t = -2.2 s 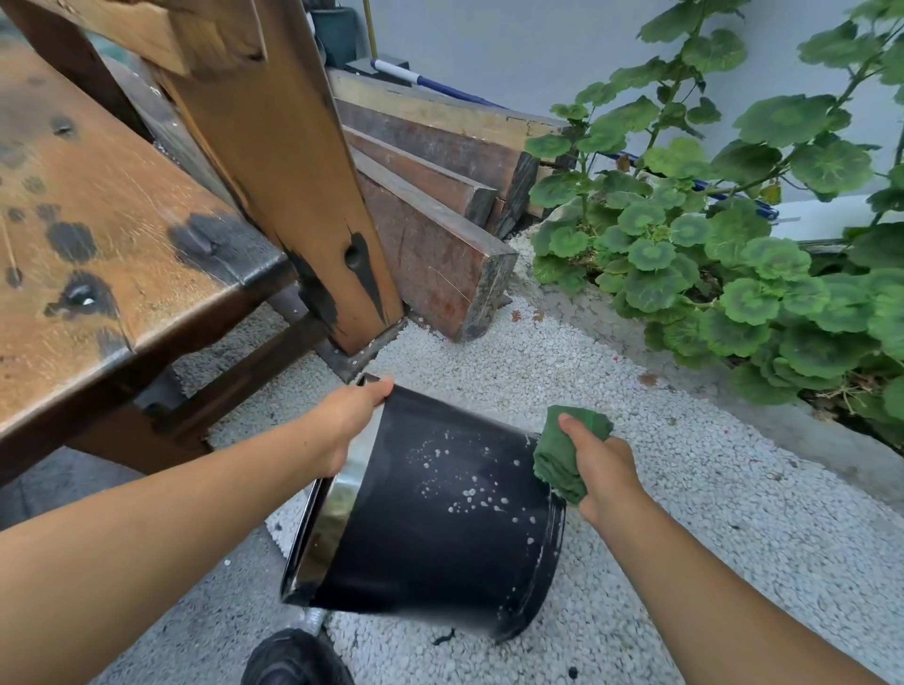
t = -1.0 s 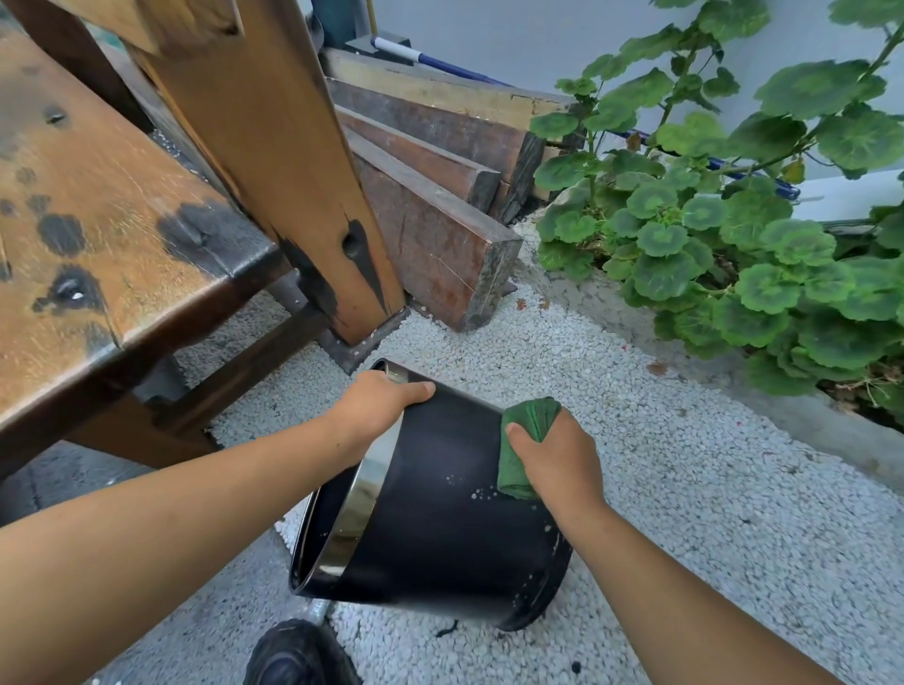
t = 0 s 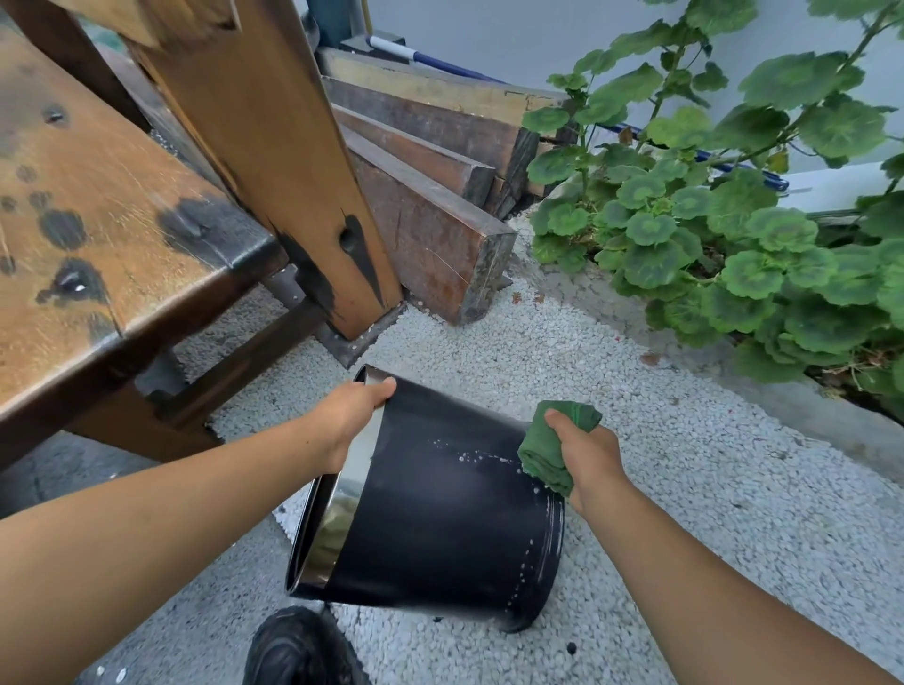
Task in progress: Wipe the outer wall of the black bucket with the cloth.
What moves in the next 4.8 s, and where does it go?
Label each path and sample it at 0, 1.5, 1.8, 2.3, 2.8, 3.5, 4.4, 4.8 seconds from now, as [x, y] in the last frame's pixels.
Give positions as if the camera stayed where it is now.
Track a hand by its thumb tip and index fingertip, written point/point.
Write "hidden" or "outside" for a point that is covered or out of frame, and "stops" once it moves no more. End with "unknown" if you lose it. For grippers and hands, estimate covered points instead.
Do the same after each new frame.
black bucket with silver rim: [428, 503] [415, 496] [407, 497] [411, 497] [407, 496] [407, 499] [398, 500] [431, 468]
green cloth: [554, 443] [509, 449] [515, 451] [536, 395] [508, 413] [507, 424] [496, 516] [553, 455]
left hand: [396, 374]/[393, 391] [397, 383]/[382, 397] [382, 390]/[373, 406] [386, 388]/[376, 397] [377, 389]/[374, 403] [372, 388]/[371, 407] [357, 394]/[357, 413] [400, 394]/[386, 402]
right hand: [544, 410]/[550, 421] [497, 428]/[522, 429] [502, 433]/[528, 433] [534, 390]/[547, 376] [514, 425]/[505, 407] [496, 426]/[501, 418] [495, 542]/[492, 503] [551, 467]/[544, 437]

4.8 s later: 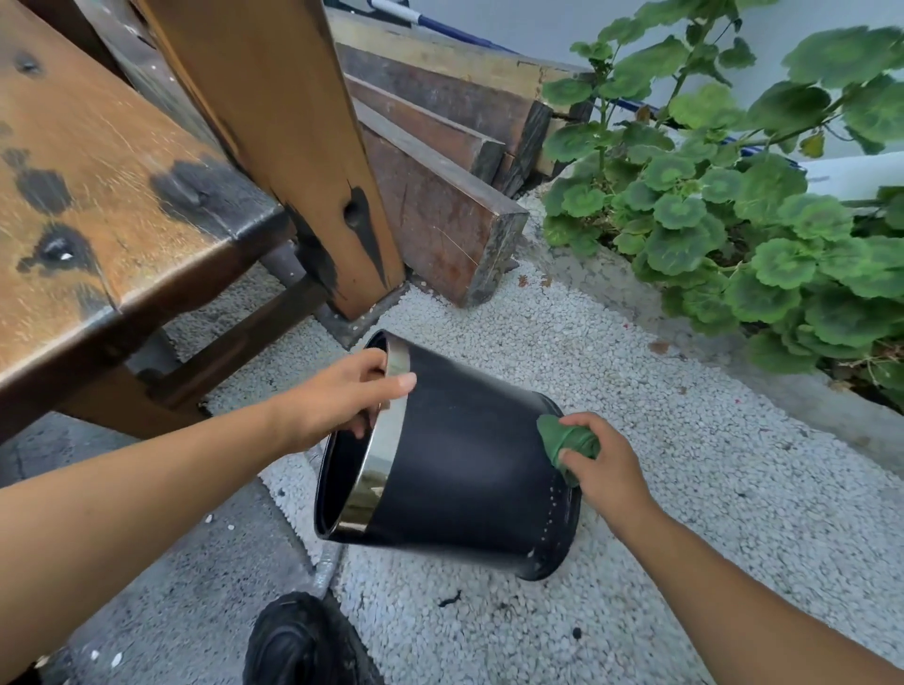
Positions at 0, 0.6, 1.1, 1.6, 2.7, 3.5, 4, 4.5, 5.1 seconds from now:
black bucket with silver rim: [448, 456] [440, 423] [438, 408] [444, 406] [446, 415] [433, 404] [429, 399] [421, 401] [429, 456]
green cloth: [566, 443] [537, 383] [545, 389] [558, 424] [564, 380] [549, 385] [526, 413] [522, 414] [535, 404]
left hand: [418, 379]/[399, 387] [415, 348]/[410, 334] [420, 318]/[411, 312] [435, 311]/[412, 309] [430, 343]/[429, 335] [427, 308]/[424, 315] [412, 300]/[402, 310] [379, 425]/[389, 411] [410, 366]/[400, 356]
right hand: [564, 456]/[559, 426] [532, 382]/[529, 374] [537, 378]/[534, 376] [552, 422]/[554, 404] [560, 378]/[553, 365] [543, 385]/[548, 367] [520, 430]/[530, 402] [514, 432]/[523, 402] [526, 406]/[526, 391]

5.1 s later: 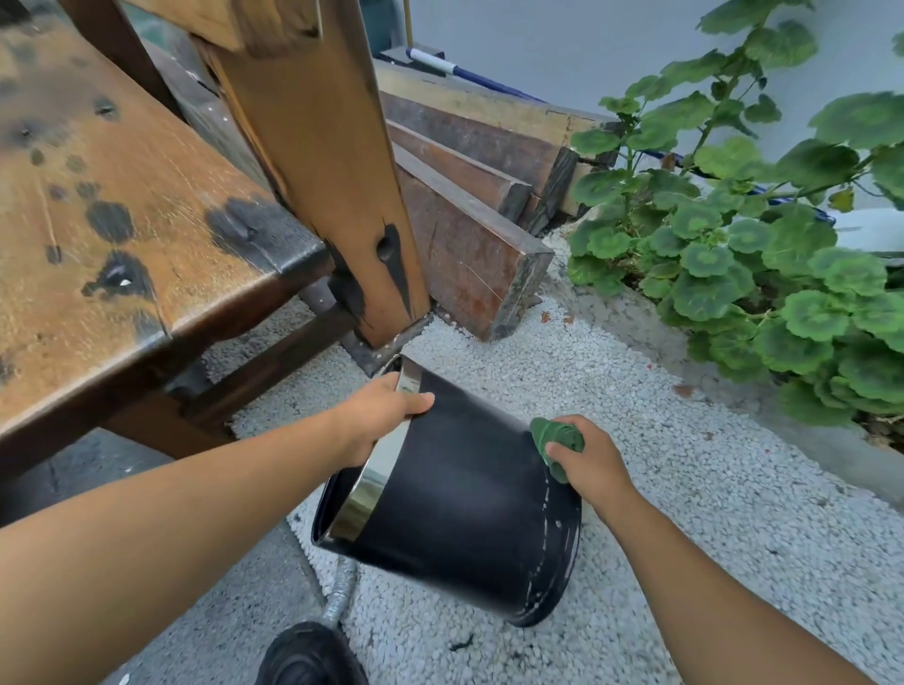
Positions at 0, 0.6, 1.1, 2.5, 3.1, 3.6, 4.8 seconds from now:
black bucket with silver rim: [449, 491] [449, 490] [448, 486] [468, 445] [450, 439] [478, 426] [464, 457]
green cloth: [557, 443] [557, 472] [547, 547] [578, 426] [560, 452] [594, 410] [554, 526]
left hand: [434, 399]/[425, 389] [440, 401]/[429, 384] [443, 402]/[441, 393] [462, 341]/[429, 337] [441, 336]/[425, 334] [449, 368]/[450, 380] [464, 387]/[469, 355]
right hand: [548, 445]/[547, 430] [548, 474]/[550, 454] [537, 564]/[550, 518] [569, 417]/[565, 417] [553, 464]/[567, 428] [587, 413]/[587, 398] [548, 531]/[555, 489]

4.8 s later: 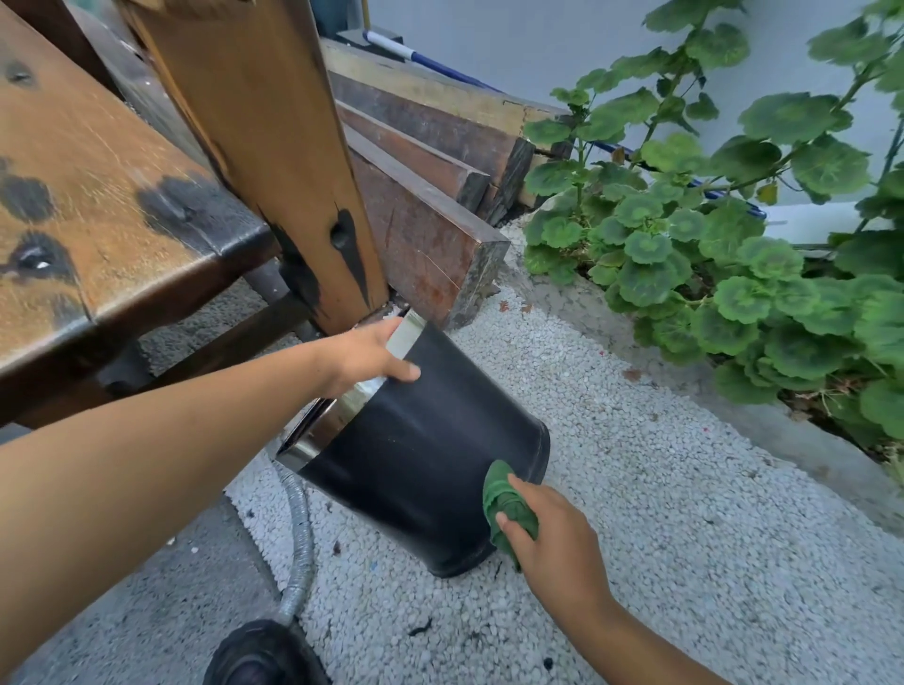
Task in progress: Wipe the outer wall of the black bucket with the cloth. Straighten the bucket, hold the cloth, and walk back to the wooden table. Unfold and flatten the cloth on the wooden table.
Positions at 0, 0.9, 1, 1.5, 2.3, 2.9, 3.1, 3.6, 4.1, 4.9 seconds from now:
black bucket with silver rim: [417, 441] [467, 468] [470, 473] [485, 386] [478, 363] [472, 372] stops
green cloth: [507, 506] [520, 472] [529, 472] [538, 403] [517, 388] [553, 125] hidden hidden hidden hidden
left hand: [418, 372]/[423, 341] [465, 540]/[424, 535] [452, 542]/[408, 532] [429, 425]/[398, 405] [426, 408]/[399, 386] [492, 92]/[542, 140] unknown
right hand: [501, 510]/[508, 469] [513, 528]/[512, 474] [541, 537]/[527, 474] [519, 439]/[535, 393] [510, 427]/[518, 389] [546, 87]/[555, 70] unknown

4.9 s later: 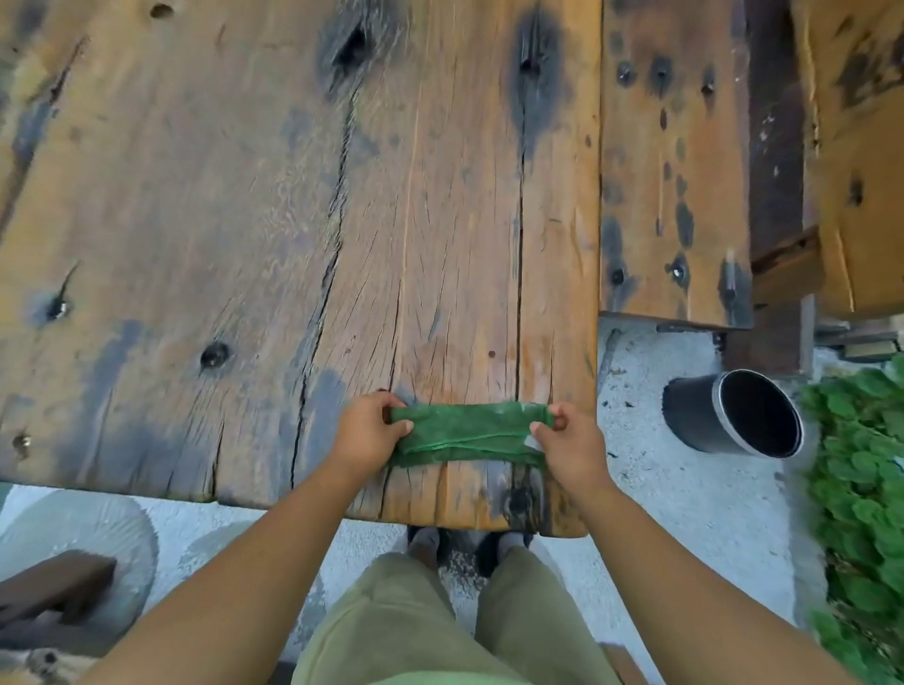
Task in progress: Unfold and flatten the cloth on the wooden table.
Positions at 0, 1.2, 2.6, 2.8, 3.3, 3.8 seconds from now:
green cloth: [469, 434] [457, 432] [467, 405] stops
left hand: [408, 426]/[405, 416] [407, 447]/[418, 425] [409, 345]/[406, 346] [412, 354]/[409, 348] [437, 428]/[439, 395] [444, 409]/[445, 377]
right hand: [535, 426]/[542, 429] [486, 444]/[487, 420] [535, 353]/[535, 352] [538, 361]/[537, 363] [525, 368]/[532, 369] [484, 405]/[482, 383]

